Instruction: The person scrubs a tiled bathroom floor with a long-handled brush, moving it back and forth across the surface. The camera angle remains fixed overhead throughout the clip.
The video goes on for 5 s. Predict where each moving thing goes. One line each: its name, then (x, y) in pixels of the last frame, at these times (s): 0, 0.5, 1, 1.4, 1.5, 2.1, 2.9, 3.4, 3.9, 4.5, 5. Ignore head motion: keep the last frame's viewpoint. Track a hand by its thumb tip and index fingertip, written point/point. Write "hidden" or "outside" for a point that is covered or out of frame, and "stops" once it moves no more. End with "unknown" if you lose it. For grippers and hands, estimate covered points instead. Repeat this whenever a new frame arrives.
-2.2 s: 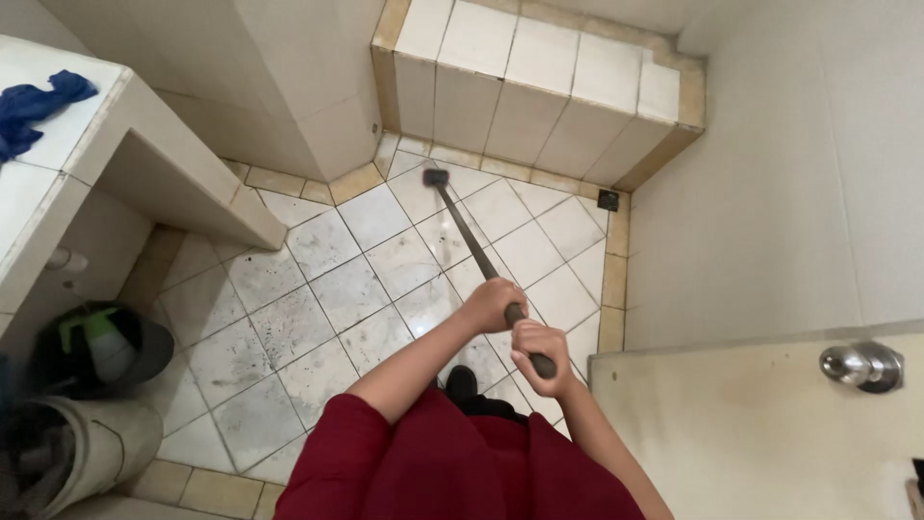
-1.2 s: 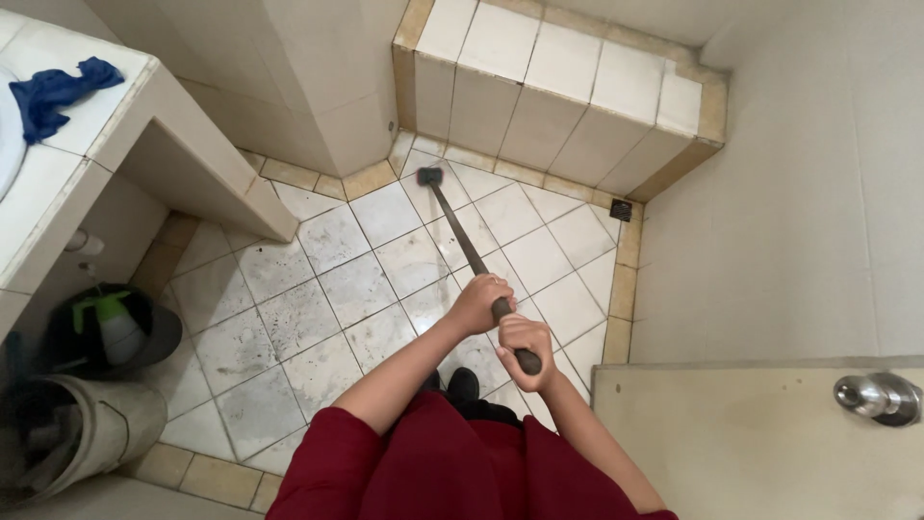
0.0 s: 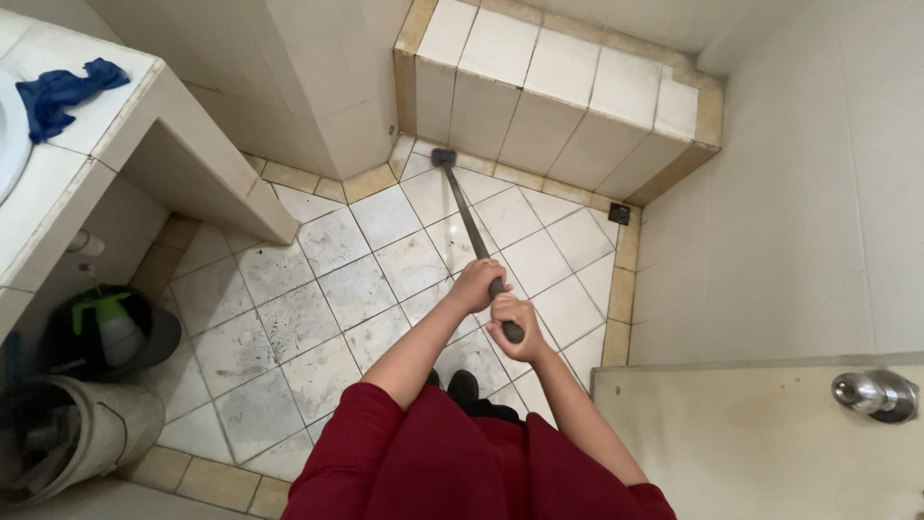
long-handled scrub brush: (475, 237) (482, 243) (480, 241) (473, 242) (469, 242) (478, 265) (477, 294) (488, 321) (483, 294) (503, 317) (504, 314)
left hand: (513, 287)/(502, 286) (530, 285)/(518, 288) (523, 283)/(515, 285) (515, 288)/(509, 289) (510, 291)/(503, 292) (541, 302)/(529, 306) (552, 333)/(527, 343) (566, 364)/(545, 376) (544, 339)/(529, 345) (572, 360)/(553, 371) (565, 362)/(561, 373)
right hand: (482, 318)/(502, 335) (508, 320)/(530, 341) (503, 309)/(529, 331) (493, 321)/(515, 339) (486, 325)/(507, 343) (529, 349)/(560, 366) (550, 396)/(578, 409) (565, 447)/(600, 463) (540, 391)/(569, 416) (566, 425)/(595, 451) (564, 424)/(591, 452)

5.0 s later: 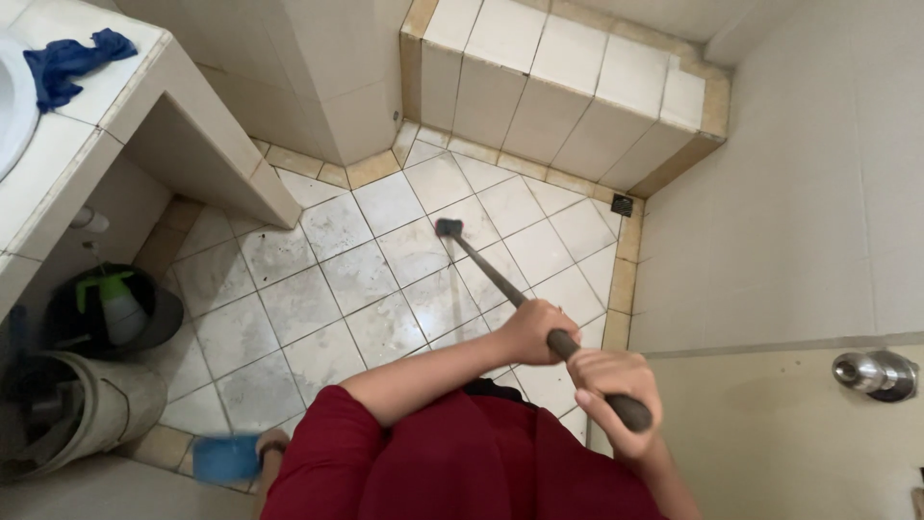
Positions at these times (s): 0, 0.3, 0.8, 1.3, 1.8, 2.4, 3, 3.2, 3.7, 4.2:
long-handled scrub brush: (511, 292) (517, 296) (512, 283) (518, 289) (510, 280) (483, 278) (477, 295) (467, 285) (439, 277) (420, 275)
left hand: (570, 344)/(565, 354) (573, 345)/(575, 352) (570, 329)/(558, 333) (575, 336)/(566, 342) (559, 331)/(557, 328) (539, 329)/(543, 334) (540, 345)/(544, 351) (529, 332)/(537, 336) (501, 328)/(502, 327) (485, 324)/(484, 322)
right hand: (572, 394)/(597, 422) (577, 395)/(596, 424) (564, 365)/(593, 401) (573, 375)/(600, 409) (553, 368)/(583, 395) (548, 385)/(574, 394) (558, 409)/(591, 412) (547, 394)/(572, 398) (501, 381)/(531, 392) (483, 373)/(511, 382)

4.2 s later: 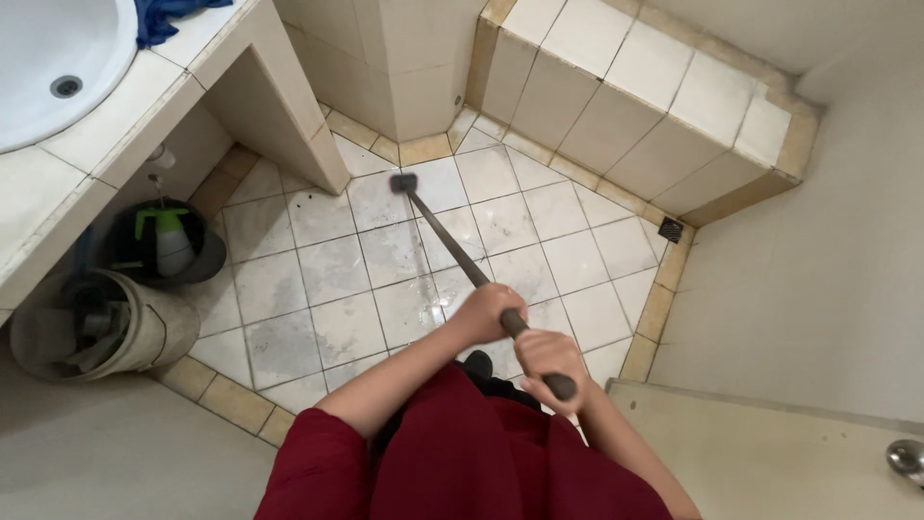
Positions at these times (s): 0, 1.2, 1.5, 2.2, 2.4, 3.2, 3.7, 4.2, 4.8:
long-handled scrub brush: (468, 266) (448, 261) (477, 288) (446, 265) (461, 281) (458, 263) (470, 273) (463, 260) (461, 271)
left hand: (520, 325)/(519, 323) (513, 310)/(502, 320) (549, 335)/(543, 340) (512, 311)/(498, 321) (519, 331)/(520, 341) (512, 317)/(511, 328) (522, 329)/(522, 338) (519, 315)/(510, 320) (521, 329)/(521, 329)
right hand: (519, 377)/(544, 391) (506, 370)/(533, 383) (569, 404)/(603, 418) (506, 375)/(534, 388) (528, 403)/(556, 414) (513, 374)/(540, 387) (526, 393)/(549, 406) (510, 372)/(537, 389) (537, 386)/(564, 396)

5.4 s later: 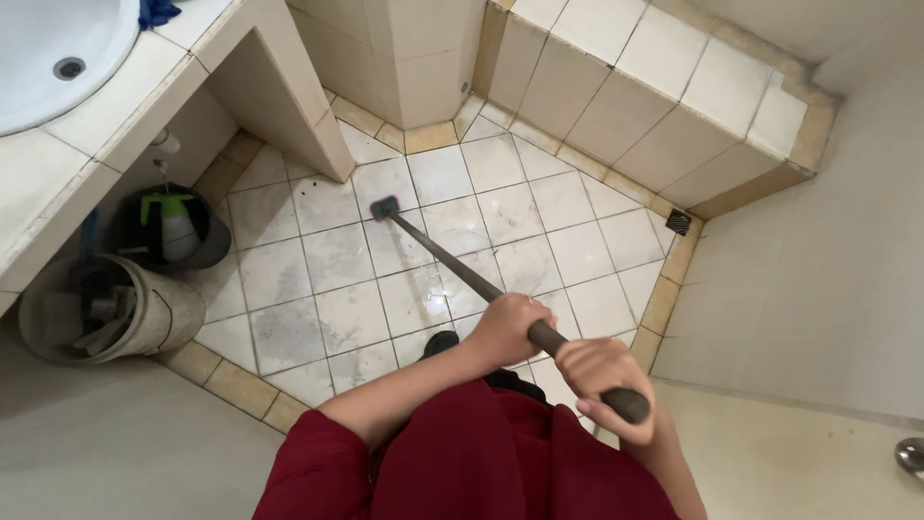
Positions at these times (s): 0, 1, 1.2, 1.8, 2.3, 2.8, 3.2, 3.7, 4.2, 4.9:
long-handled scrub brush: (476, 282) (443, 292) (430, 277) (427, 306) (422, 282) (435, 285) (441, 281) (457, 294) (465, 290) (463, 268)
left hand: (540, 332)/(548, 337) (508, 345)/(511, 352) (491, 324)/(495, 331) (506, 352)/(509, 357) (505, 323)/(494, 330) (516, 325)/(503, 332) (518, 320)/(507, 329) (539, 326)/(521, 340) (533, 338)/(533, 345) (529, 311)/(513, 321)
right hand: (574, 407)/(603, 413) (516, 424)/(553, 424) (495, 393)/(531, 394) (506, 452)/(545, 436) (497, 401)/(531, 408) (512, 405)/(547, 411) (512, 401)/(547, 409) (532, 420)/(566, 427) (535, 425)/(570, 430) (515, 389)/(545, 403)

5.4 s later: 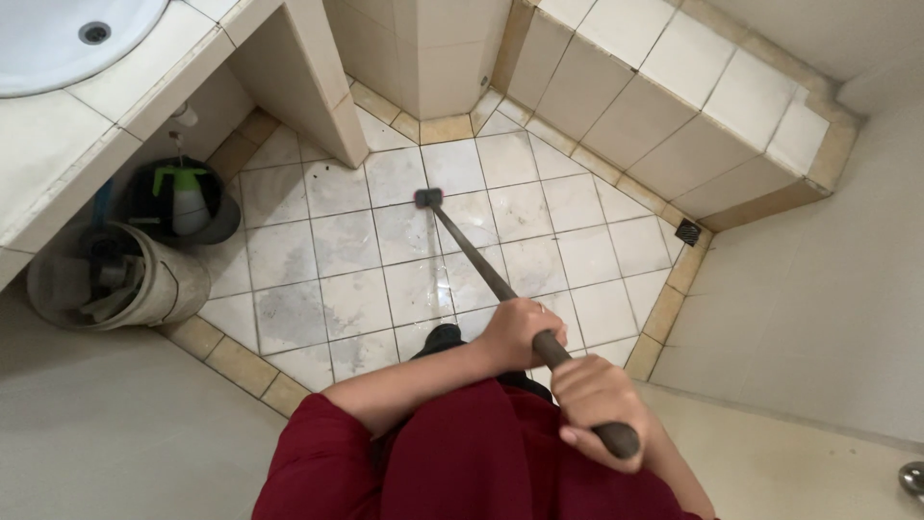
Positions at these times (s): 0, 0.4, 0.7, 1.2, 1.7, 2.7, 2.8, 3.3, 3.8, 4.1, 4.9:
long-handled scrub brush: (498, 285) (486, 247) (507, 276) (502, 242) (507, 278) (500, 277) (504, 288) (475, 258) (526, 296) (536, 271) (563, 291)
left hand: (568, 341)/(550, 349) (540, 295)/(522, 303) (559, 331)/(560, 342) (553, 296)/(540, 300) (564, 340)/(562, 340) (554, 326)/(565, 335) (580, 327)/(562, 342) (537, 301)/(518, 314) (596, 359)/(569, 367) (568, 327)/(567, 334) (611, 362)/(588, 361)
right hand: (560, 430)/(595, 441) (521, 358)/(547, 375) (555, 407)/(588, 420) (535, 350)/(561, 368) (585, 409)/(612, 423) (589, 406)/(613, 416) (596, 419)/(625, 430) (535, 374)/(560, 385) (600, 451)/(636, 464) (575, 385)/(599, 403) (607, 426)/(630, 453)

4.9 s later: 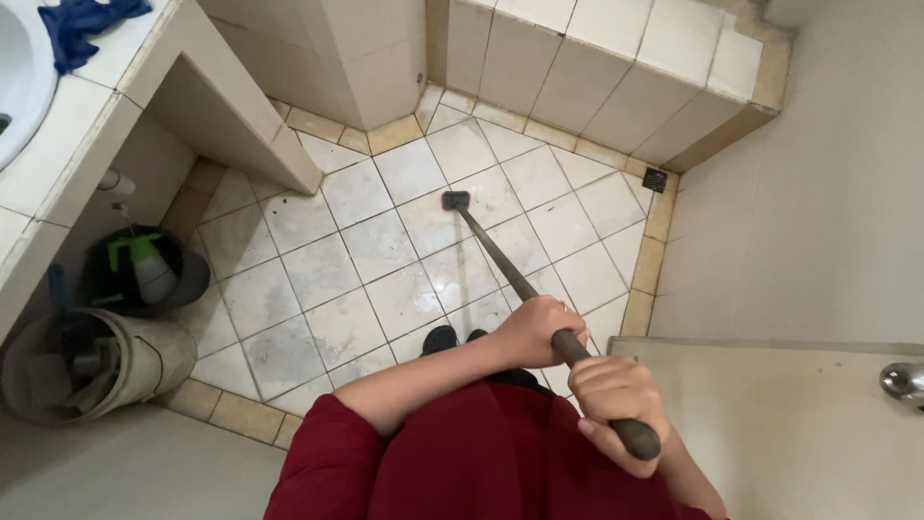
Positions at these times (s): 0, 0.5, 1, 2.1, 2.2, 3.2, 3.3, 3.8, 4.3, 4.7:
long-handled scrub brush: (521, 286) (511, 252) (536, 285) (545, 272) (543, 264) (553, 263) (552, 258) (551, 278) (533, 250) (558, 296)
left hand: (588, 341)/(566, 346) (558, 303)/(540, 309) (595, 334)/(567, 346) (590, 321)/(562, 330) (587, 320)/(564, 325) (589, 322)/(573, 322) (586, 318)/(569, 318) (592, 338)/(588, 348) (565, 301)/(550, 308) (619, 355)/(590, 362)
right hand: (577, 420)/(609, 439) (532, 360)/(556, 380) (575, 412)/(610, 430) (555, 383)/(574, 402) (551, 372)/(573, 395) (554, 365)/(576, 389) (552, 362)/(573, 385) (576, 399)/(602, 416) (530, 356)/(553, 370) (613, 445)/(644, 460)

